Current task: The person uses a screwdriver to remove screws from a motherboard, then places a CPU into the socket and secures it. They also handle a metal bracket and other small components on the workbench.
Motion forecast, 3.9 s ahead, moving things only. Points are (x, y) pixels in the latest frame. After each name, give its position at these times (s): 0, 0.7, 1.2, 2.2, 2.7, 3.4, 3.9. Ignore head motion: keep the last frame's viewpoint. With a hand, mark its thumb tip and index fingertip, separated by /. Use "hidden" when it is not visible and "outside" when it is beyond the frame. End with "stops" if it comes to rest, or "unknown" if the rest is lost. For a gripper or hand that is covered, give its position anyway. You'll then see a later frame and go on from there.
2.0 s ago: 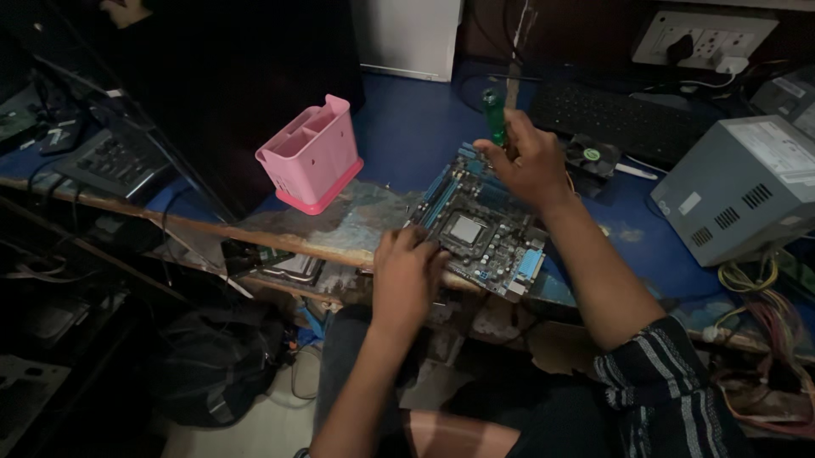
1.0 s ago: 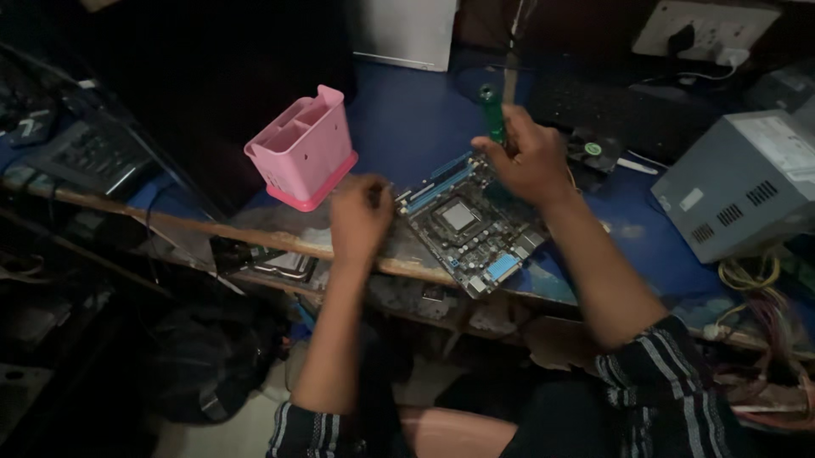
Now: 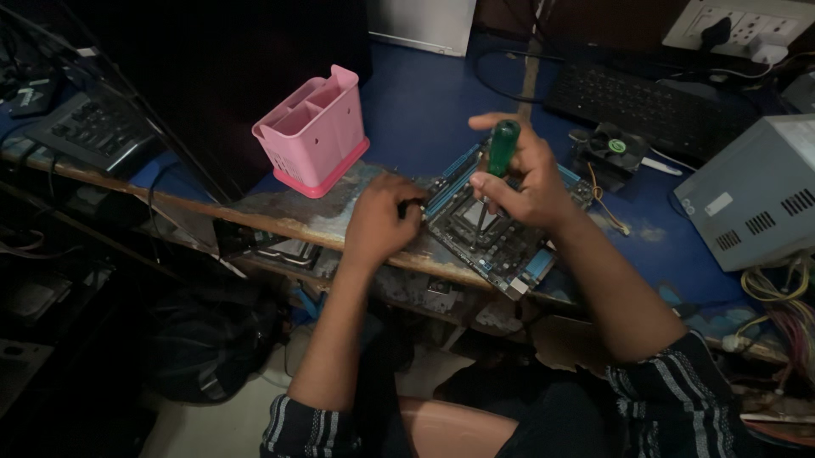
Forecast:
green-handled screwdriver: (497, 168) (493, 190) (499, 181) (509, 184) (506, 183) (503, 186) (498, 185)
left hand: (413, 204)/(423, 194) (410, 205)/(422, 195) (430, 206)/(441, 194) (478, 231)/(481, 223) (484, 229)/(486, 220) (475, 229)/(481, 224) (466, 233)/(479, 223)
right hand: (475, 176)/(473, 121) (501, 167)/(492, 142) (525, 142)/(499, 140) (472, 190)/(493, 100) (461, 199)/(474, 111) (452, 221)/(444, 154) (464, 235)/(444, 185)

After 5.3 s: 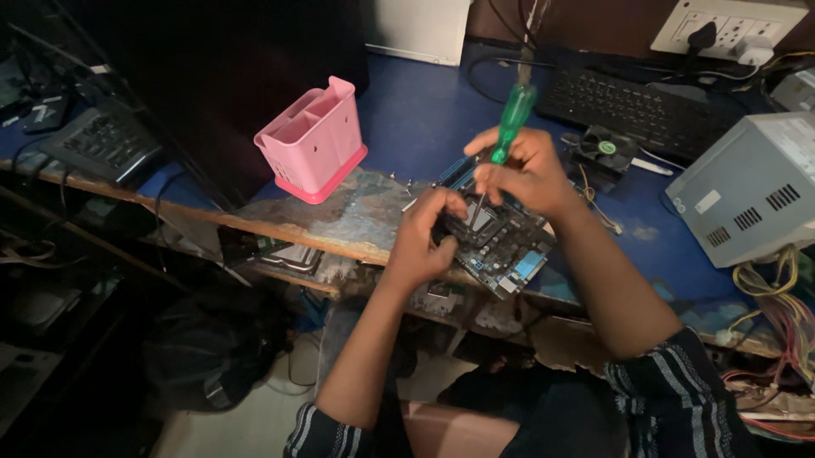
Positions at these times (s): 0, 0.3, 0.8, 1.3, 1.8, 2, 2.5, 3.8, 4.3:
green-handled screwdriver: (502, 150) (514, 138) (537, 107) (513, 167) (498, 179) (497, 177) (490, 177) (636, 122) (513, 176)
black square mounting bracket: (476, 223) (476, 223) (476, 223) (476, 223) (473, 219) (473, 219) (474, 218) (591, 152) (590, 150)
left hand: (448, 235)/(456, 212) (479, 224)/(475, 212) (415, 190)/(414, 181) (418, 204)/(415, 178) (443, 237)/(446, 209) (443, 235)/(444, 217) (442, 227)/(442, 210) (431, 219)/(422, 195) (427, 225)/(420, 204)
right hand: (480, 172)/(471, 151) (492, 151)/(486, 134) (517, 112)/(541, 116) (494, 193)/(511, 184) (491, 206)/(505, 194) (495, 201)/(511, 192) (490, 197)/(503, 191) (615, 138)/(650, 126) (500, 198)/(516, 188)

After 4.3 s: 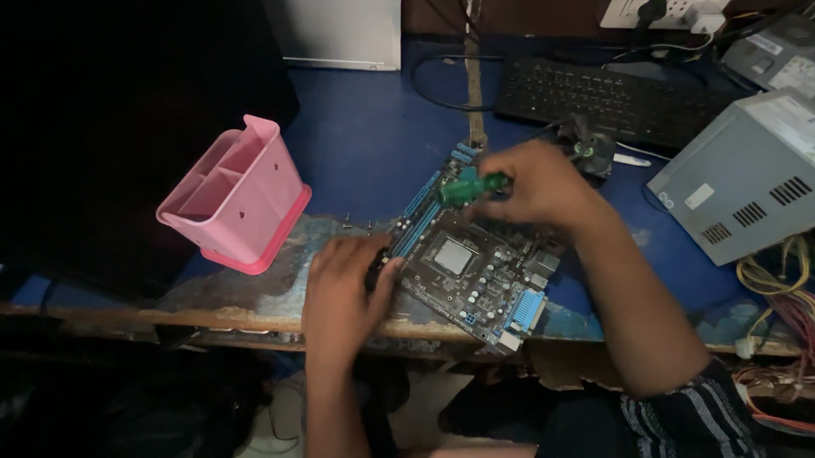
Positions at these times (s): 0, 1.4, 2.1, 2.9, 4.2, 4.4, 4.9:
green-handled screwdriver: (481, 187) (470, 206) (463, 202) (465, 205) (479, 183) (479, 184) (472, 183)
right hand: (471, 213)/(487, 200) (478, 258)/(467, 215) (488, 260)/(470, 205) (490, 259)/(469, 204) (461, 242)/(487, 191) (457, 239)/(487, 192) (451, 200)/(469, 187)

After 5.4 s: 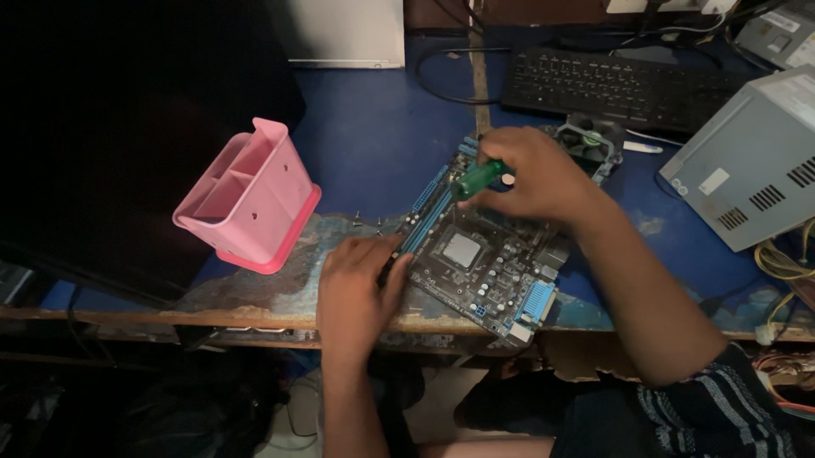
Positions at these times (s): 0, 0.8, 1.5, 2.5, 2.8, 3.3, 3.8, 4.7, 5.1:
green-handled screwdriver: (486, 174) (480, 166) (408, 222) (369, 195) (372, 197) stops
left hand: (408, 257)/(398, 239) (422, 264)/(381, 213) (383, 252)/(371, 233) (337, 242)/(333, 228) (341, 241)/(335, 227) stops
right hand: (462, 210)/(492, 187) (483, 175)/(486, 139) (439, 248)/(453, 197) (482, 277)/(461, 226) (480, 277)/(465, 230) (479, 276)/(464, 231) (485, 272)/(467, 230) (492, 261)/(442, 232) (489, 257)/(438, 235)

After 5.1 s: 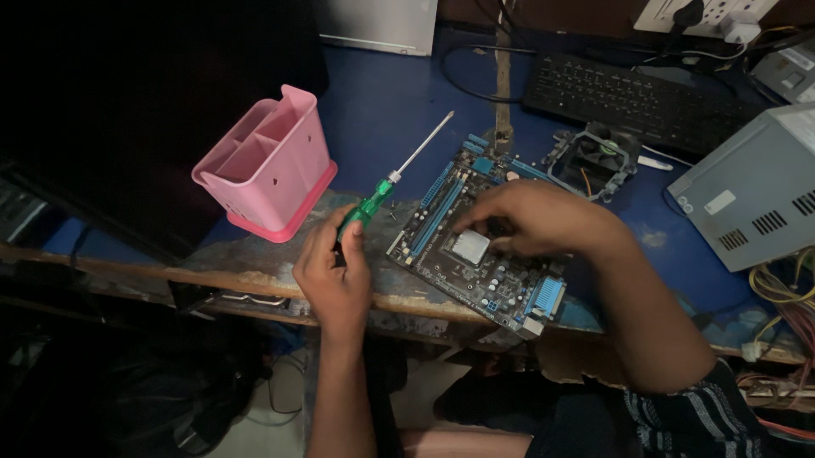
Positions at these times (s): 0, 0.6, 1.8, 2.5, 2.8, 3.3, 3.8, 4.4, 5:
green-handled screwdriver: (391, 181) (391, 182) (394, 183) (394, 190) (396, 196) (410, 207) stops
square CPU chip: (470, 247) (479, 226) (583, 148) (529, 187) (503, 196) (472, 199) (470, 237) (457, 236) (457, 237)
left hand: (356, 217)/(348, 205) (354, 218)/(348, 205) (359, 219)/(352, 205) (369, 217)/(356, 203) (373, 219)/(361, 206) (392, 227)/(381, 219) (486, 273)/(454, 215) (469, 258)/(447, 218) (465, 259)/(444, 214)
right hand: (492, 253)/(445, 226) (488, 232)/(462, 209) (577, 180)/(555, 130) (518, 206)/(514, 168) (496, 208)/(488, 178) (481, 204)/(471, 176) (472, 244)/(461, 220) (483, 221)/(460, 206) (504, 203)/(471, 179)

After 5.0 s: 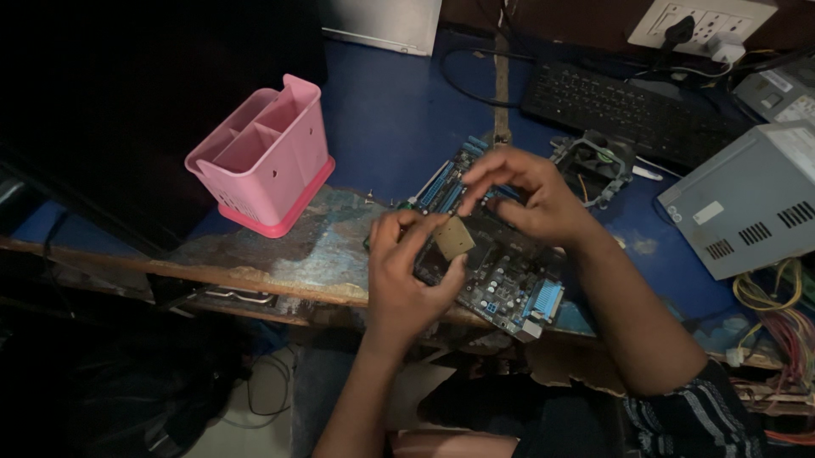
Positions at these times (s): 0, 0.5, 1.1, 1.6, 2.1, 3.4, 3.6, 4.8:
square CPU chip: (453, 238) (457, 243) (454, 241) (453, 242) (455, 237) (456, 247) (453, 245) (431, 233)
left hand: (461, 261)/(441, 215) (463, 263)/(444, 217) (462, 264)/(446, 221) (461, 264)/(448, 220) (465, 257)/(445, 218) (465, 266)/(449, 225) (463, 264)/(446, 223) (445, 249)/(423, 210)
right hand: (500, 206)/(469, 181) (491, 223)/(442, 210) (505, 214)/(465, 192) (500, 209)/(466, 179) (517, 205)/(485, 124) (466, 213)/(461, 134) (473, 194)/(458, 139) (500, 201)/(456, 198)

